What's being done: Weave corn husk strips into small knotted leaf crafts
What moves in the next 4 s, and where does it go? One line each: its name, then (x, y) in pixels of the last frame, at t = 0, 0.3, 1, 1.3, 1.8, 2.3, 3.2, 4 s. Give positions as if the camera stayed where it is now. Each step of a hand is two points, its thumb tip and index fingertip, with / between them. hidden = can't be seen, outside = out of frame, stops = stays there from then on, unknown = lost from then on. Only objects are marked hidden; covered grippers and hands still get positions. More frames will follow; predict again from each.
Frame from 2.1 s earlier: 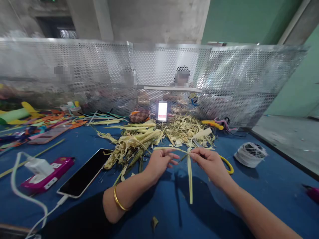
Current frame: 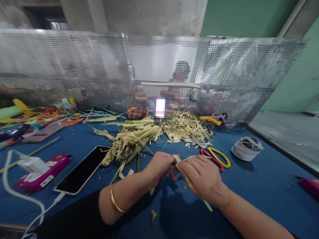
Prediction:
knotted corn husk strip craft: (178, 161) (174, 159) (169, 156) (174, 157) (181, 157) (176, 153) (181, 156) (177, 155)
left hand: (182, 157)/(180, 168) (179, 150)/(180, 157) unknown
right hand: (182, 169)/(179, 171) (178, 172)/(176, 173) (170, 175)/(164, 170) (182, 160)/(179, 162) (181, 155)/(184, 157) (179, 155)/(183, 158) (183, 154)/(187, 160) (188, 155)/(183, 156)

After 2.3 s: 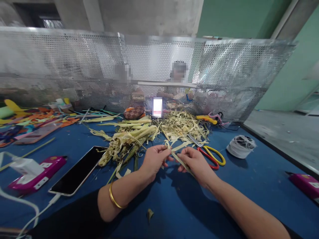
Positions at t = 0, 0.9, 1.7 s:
left hand: (174, 151)/(173, 152) (181, 160)/(181, 165) (177, 154)/(175, 155)
right hand: (175, 154)/(180, 156) (180, 153)/(184, 159) (184, 154)/(180, 154)

